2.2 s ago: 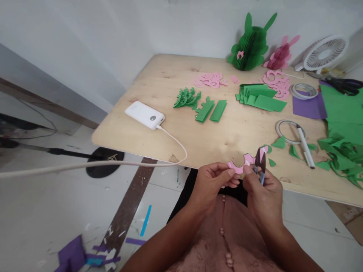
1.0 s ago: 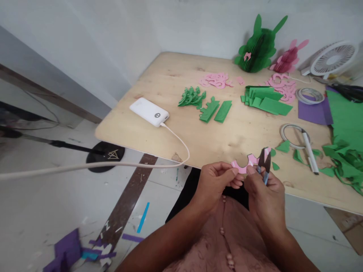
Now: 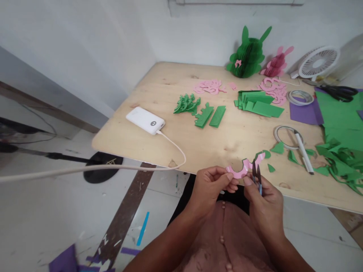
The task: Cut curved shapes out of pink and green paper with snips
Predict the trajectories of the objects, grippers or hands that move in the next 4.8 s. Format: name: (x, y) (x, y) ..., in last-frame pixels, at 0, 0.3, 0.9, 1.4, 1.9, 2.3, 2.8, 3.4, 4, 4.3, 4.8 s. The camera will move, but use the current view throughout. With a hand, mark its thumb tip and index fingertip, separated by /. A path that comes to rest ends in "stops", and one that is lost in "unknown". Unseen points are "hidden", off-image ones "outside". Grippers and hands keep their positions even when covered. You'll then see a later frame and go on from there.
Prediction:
left hand: (237, 173)/(234, 180) (238, 174)/(235, 178) (236, 167)/(233, 171) (236, 169)/(233, 172) (235, 169)/(233, 171) (235, 168)/(233, 170) (235, 168)/(234, 172) (235, 168)/(233, 172) (235, 169)/(233, 173) stops

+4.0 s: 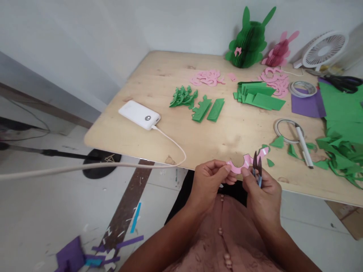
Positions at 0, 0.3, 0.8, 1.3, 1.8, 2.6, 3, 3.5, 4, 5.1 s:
blue-handled thread snips: (257, 168) (257, 169) (257, 169) (256, 171) (254, 188) (251, 186) (248, 182) (247, 183) (247, 179) (255, 182)
curved pink paper template: (247, 161) (248, 161) (247, 161) (246, 161) (246, 170) (247, 186) (244, 192) (236, 206) (228, 200) (252, 168)
curved green paper cutout: hidden hidden hidden hidden (262, 163) (253, 186) (253, 204) (240, 203) (234, 196) (254, 163)
left hand: (234, 165)/(232, 169) (234, 166)/(233, 169) (237, 169)/(234, 171) (236, 168)/(233, 172) (230, 175)/(227, 177) (236, 178)/(232, 178) (236, 175)/(234, 175) (232, 175)/(230, 175) (229, 170)/(228, 170) (234, 170)/(231, 170)
right hand: (243, 169)/(242, 176) (242, 170)/(243, 177) (242, 169)/(243, 176) (243, 173)/(241, 176) (258, 189)/(248, 196) (243, 187)/(238, 193) (244, 186)/(236, 185) (244, 189)/(240, 190) (244, 184)/(239, 185) (246, 182)/(239, 184)

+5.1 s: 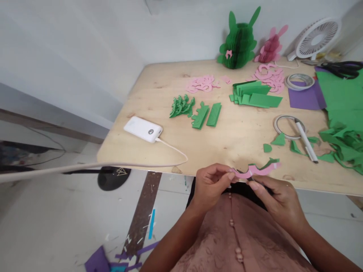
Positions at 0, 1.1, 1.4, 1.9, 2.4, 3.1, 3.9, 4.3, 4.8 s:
curved pink paper template: (253, 172) (249, 184) (249, 185) (252, 182) (251, 182) (252, 182) (256, 181) (260, 180) (256, 168)
curved green paper cutout: (255, 166) (251, 183) (252, 182) (253, 177) (254, 177) (253, 177) (259, 176) (261, 175) (254, 162)
left hand: (236, 174)/(234, 174) (240, 177)/(239, 177) (242, 177)/(240, 177) (243, 176)/(242, 177) (243, 176)/(242, 177) (243, 175)/(241, 178) (245, 176)/(244, 178) (246, 176)/(244, 178) (242, 176)/(241, 176)
right hand: (249, 184)/(243, 186) (248, 187)/(241, 192) (249, 186)/(240, 192) (250, 184)/(256, 199) (249, 183)/(260, 200) (250, 183)/(246, 194) (250, 182)/(252, 197) (252, 183)/(258, 200) (257, 180)/(261, 195)

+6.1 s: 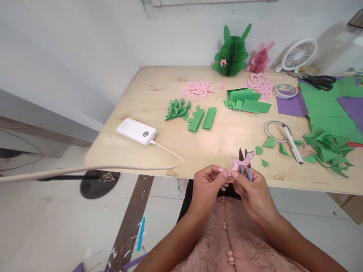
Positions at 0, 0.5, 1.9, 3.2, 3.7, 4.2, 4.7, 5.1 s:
blue-handled thread snips: (245, 165) (244, 162) (262, 157) (258, 152) (258, 153) (255, 155) (251, 155) (256, 154)
curved pink paper template: (237, 164) (236, 161) (238, 154) (236, 156) (236, 158) (234, 161) (235, 162) (227, 156)
left hand: (231, 172)/(228, 176) (233, 169)/(228, 172) (231, 160)/(228, 164) (229, 163)/(225, 166) (229, 163)/(225, 161) (232, 159)/(230, 158) (235, 159)/(233, 163) (226, 154)/(224, 159)
right hand: (231, 171)/(243, 182) (231, 167)/(239, 174) (258, 157)/(252, 161) (247, 153)/(247, 157) (246, 154)/(247, 159) (242, 158)/(242, 162) (239, 158)/(240, 163) (245, 156)/(242, 158)

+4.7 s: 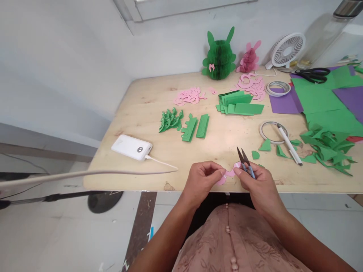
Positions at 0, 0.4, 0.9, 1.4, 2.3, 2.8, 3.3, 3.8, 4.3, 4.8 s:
blue-handled thread snips: (246, 164) (251, 162) (288, 165) (336, 177) (271, 183) (260, 176) (260, 175) (263, 172) (256, 158) (256, 150)
curved pink paper template: (229, 173) (221, 168) (216, 151) (231, 176) (244, 190) (241, 191) (242, 189) (243, 184) (238, 170) (236, 162)
left hand: (229, 171)/(227, 175) (219, 165)/(218, 170) (215, 150)/(216, 153) (230, 177)/(230, 181) (243, 190)/(242, 196) (241, 192)/(238, 194) (245, 190)/(242, 193) (243, 185)/(242, 189) (241, 177)/(238, 178) (233, 171)/(229, 168)
right hand: (234, 168)/(236, 173) (240, 165)/(237, 167) (272, 166)/(269, 167) (310, 173)/(308, 173) (256, 187)/(251, 176) (245, 180)/(246, 182) (245, 181)/(249, 184) (249, 178)/(249, 177) (244, 162)/(245, 164) (244, 153)/(246, 157)

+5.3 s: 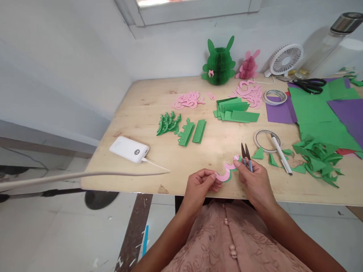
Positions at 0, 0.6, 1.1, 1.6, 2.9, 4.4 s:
blue-handled thread snips: (247, 159) (246, 157) (241, 154) (243, 151) (248, 151) (251, 172)
curved pink paper template: (227, 168) (204, 164) (210, 156) stops
curved green paper cutout: (230, 174) (228, 168) (225, 166) (224, 165) (223, 160) (228, 167)
left hand: (220, 174)/(218, 177) (196, 172)/(196, 172) (221, 171)/(220, 165) (226, 168)/(221, 173) (232, 163)/(227, 165) (235, 174)/(228, 173)
right hand: (234, 161)/(239, 166) (235, 159)/(241, 165) (230, 157)/(241, 168) (235, 154)/(236, 161) (236, 154)/(242, 163) (249, 175)/(250, 183)

